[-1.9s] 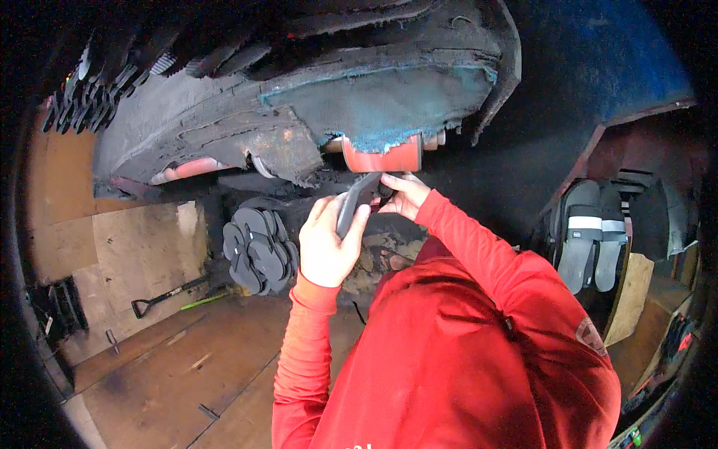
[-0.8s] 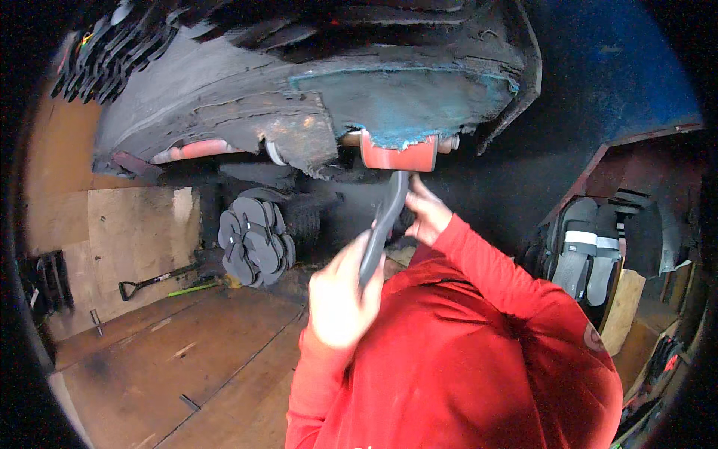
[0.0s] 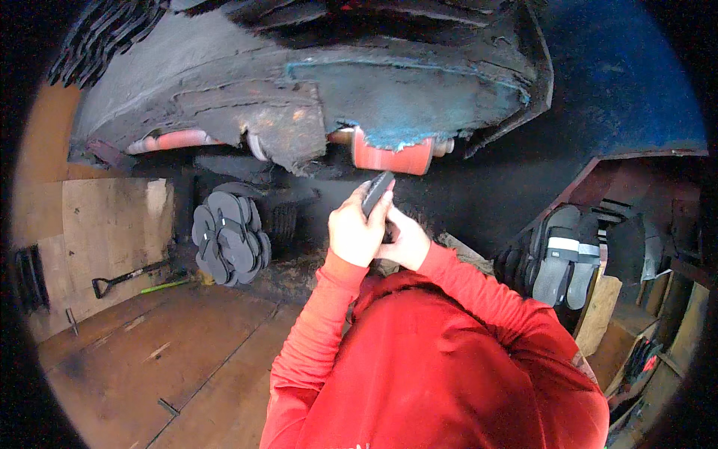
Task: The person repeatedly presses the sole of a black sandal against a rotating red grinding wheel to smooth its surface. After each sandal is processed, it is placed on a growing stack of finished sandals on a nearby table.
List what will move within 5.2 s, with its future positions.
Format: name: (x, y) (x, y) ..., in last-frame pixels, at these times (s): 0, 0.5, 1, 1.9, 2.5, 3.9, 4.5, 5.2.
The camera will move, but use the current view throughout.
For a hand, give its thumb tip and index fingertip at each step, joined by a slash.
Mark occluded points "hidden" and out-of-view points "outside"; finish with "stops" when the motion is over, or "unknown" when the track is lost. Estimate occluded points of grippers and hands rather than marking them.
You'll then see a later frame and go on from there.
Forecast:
black flip-flop sandal: (377, 198) (383, 201) (377, 200) (334, 231) hidden hidden hidden hidden
black flip-flop sandal: (208, 241) (208, 241) (208, 241) (208, 241) hidden (219, 237) (237, 279) (395, 205)
left hand: (384, 194)/(371, 181) (392, 187)/(377, 176) (380, 199)/(370, 184) (315, 253)/(309, 228) (168, 332)/(172, 284) (221, 221)/(205, 218) (256, 256)/(247, 242) (390, 203)/(375, 188)
right hand: (364, 252)/(369, 196) (381, 238)/(376, 184) (370, 251)/(368, 204) (355, 286)/(334, 259) unknown

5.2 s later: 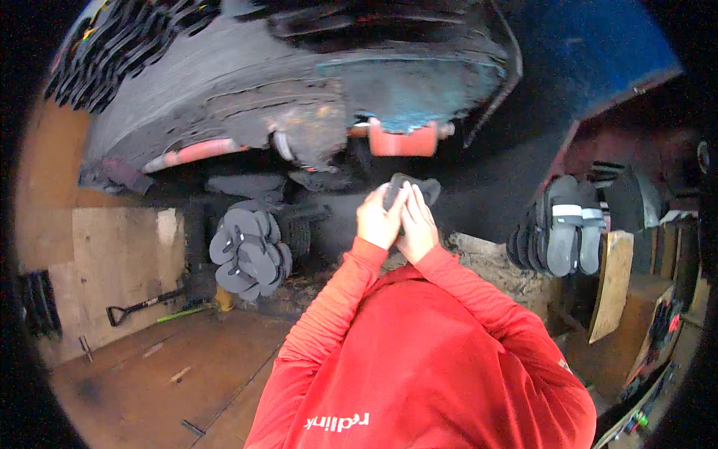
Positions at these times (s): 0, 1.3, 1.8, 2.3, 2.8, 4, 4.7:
black flip-flop sandal: (408, 193) (387, 191) (368, 209) (375, 194) (377, 193) (384, 229) (391, 194)
left hand: (403, 193)/(387, 183) (395, 196)/(380, 177) (365, 230)/(352, 204) (384, 190)/(372, 170) (388, 197)/(374, 169) (381, 279)/(363, 259) (404, 177)/(386, 175)
right hand: (396, 229)/(398, 196) (385, 219)/(381, 196) (388, 188)/(381, 167) (397, 179)/(389, 172) (396, 174)/(388, 165) (393, 237)/(401, 173) (391, 224)/(384, 189)

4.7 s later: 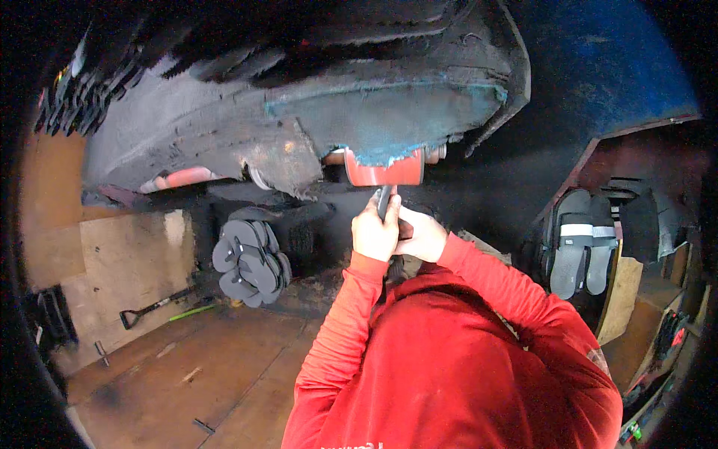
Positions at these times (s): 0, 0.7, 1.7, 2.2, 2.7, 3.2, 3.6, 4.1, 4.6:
black flip-flop sandal: (385, 211) (384, 203) (380, 206) (364, 248) (373, 263) (391, 249) (388, 230) (374, 211) (381, 211)
left hand: (396, 196)/(379, 191) (391, 205)/(380, 192) (376, 204)/(366, 188) (350, 302)/(340, 278) (389, 236)/(372, 196) (397, 243)/(384, 198) (400, 269)/(379, 218) (384, 207)/(363, 195) (392, 202)/(374, 197)
right hand: (384, 244)/(377, 205) (394, 210)/(397, 186) (396, 192)/(390, 187) (383, 230)/(397, 190) (375, 228)/(389, 187) (393, 222)/(388, 187) (394, 263)/(391, 199) (368, 255)/(367, 210) (374, 260)/(375, 208)

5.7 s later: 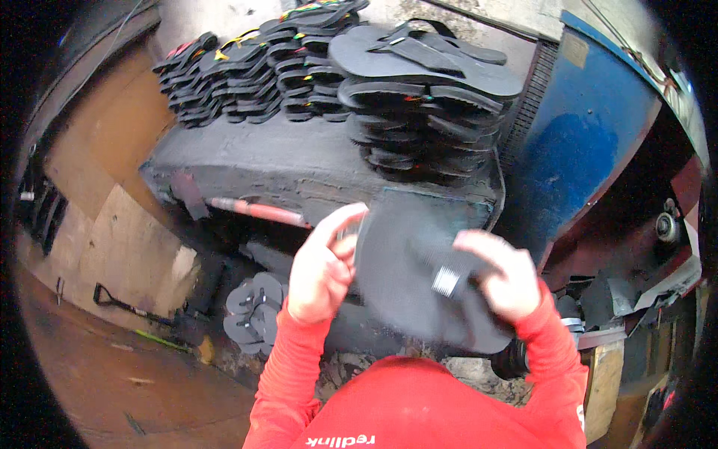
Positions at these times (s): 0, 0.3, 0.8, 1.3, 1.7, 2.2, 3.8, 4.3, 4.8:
black flip-flop sandal: (432, 272) (446, 38) (427, 18) hidden hidden hidden hidden hidden hidden
black flip-flop sandal: (265, 309) (265, 309) (265, 309) (279, 309) (275, 310) (273, 316) (402, 285) (400, 294) (395, 296)
left hand: (346, 261)/(359, 215) (336, 311)/(344, 292) (228, 346)/(236, 342) (270, 297)/(255, 293) (276, 297)/(258, 284) (275, 289)/(254, 278) (414, 278)/(402, 275) (400, 304)/(392, 287) (396, 302)/(392, 279)
right hand: (480, 272)/(458, 238) outside (434, 18)/(447, 10) (485, 173)/(496, 140) (439, 346)/(439, 335) (423, 374)/(426, 363) (392, 316)/(399, 283) (392, 318)/(395, 294) (407, 283)/(391, 279)

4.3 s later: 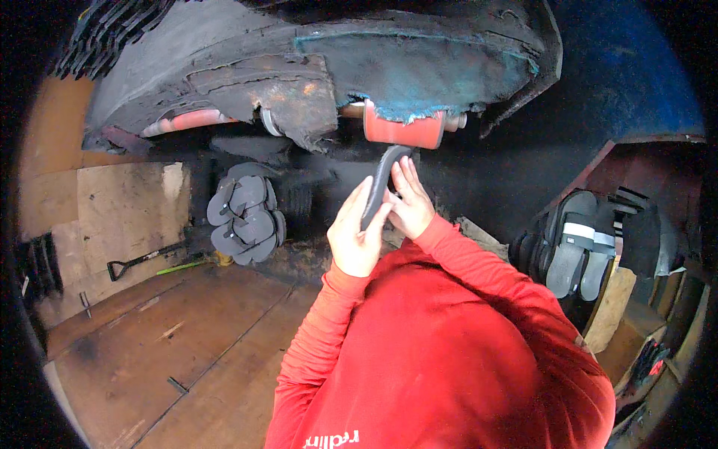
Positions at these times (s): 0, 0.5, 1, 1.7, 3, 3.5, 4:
black flip-flop sandal: (383, 183) (374, 191) (381, 192) (380, 187) (393, 195) (391, 196) (398, 194)
left hand: (381, 206)/(367, 180) (370, 211)/(360, 176) (385, 200)/(381, 162) (380, 203)/(376, 167) (382, 252)/(373, 206) (393, 222)/(374, 192) (410, 159)/(396, 161)
right hand: (379, 211)/(377, 183) (395, 161)/(375, 152) (402, 169)/(390, 161) (403, 159)/(401, 147) (409, 171)/(401, 151) (382, 224)/(409, 156) (397, 198)/(393, 162)

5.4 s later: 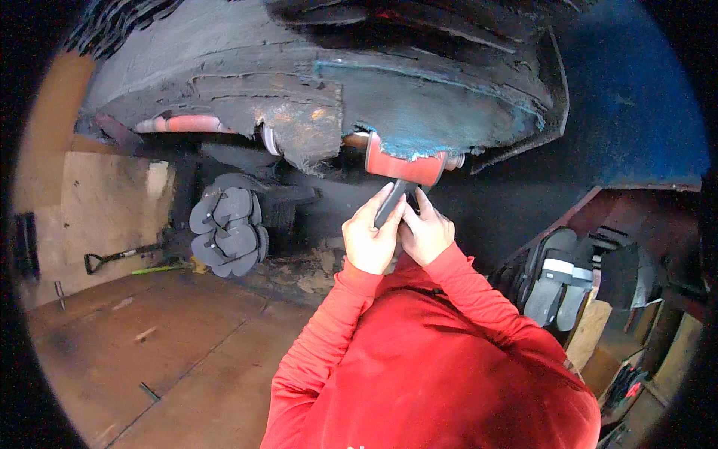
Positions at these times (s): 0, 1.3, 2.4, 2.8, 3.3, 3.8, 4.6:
black flip-flop sandal: (395, 202) (370, 217) (377, 250) (388, 202) (397, 202) (397, 207) hidden
left hand: (400, 207)/(389, 187) (370, 239)/(359, 215) (359, 304)/(349, 279) (397, 201)/(382, 188) (406, 193)/(391, 186) (391, 225)/(387, 196) (234, 276)/(254, 257)
right hand: (399, 223)/(393, 197) (392, 204)/(382, 190) (382, 252)/(406, 193) (374, 262)/(376, 203) (387, 243)/(387, 191) (400, 248)/(393, 211) unknown

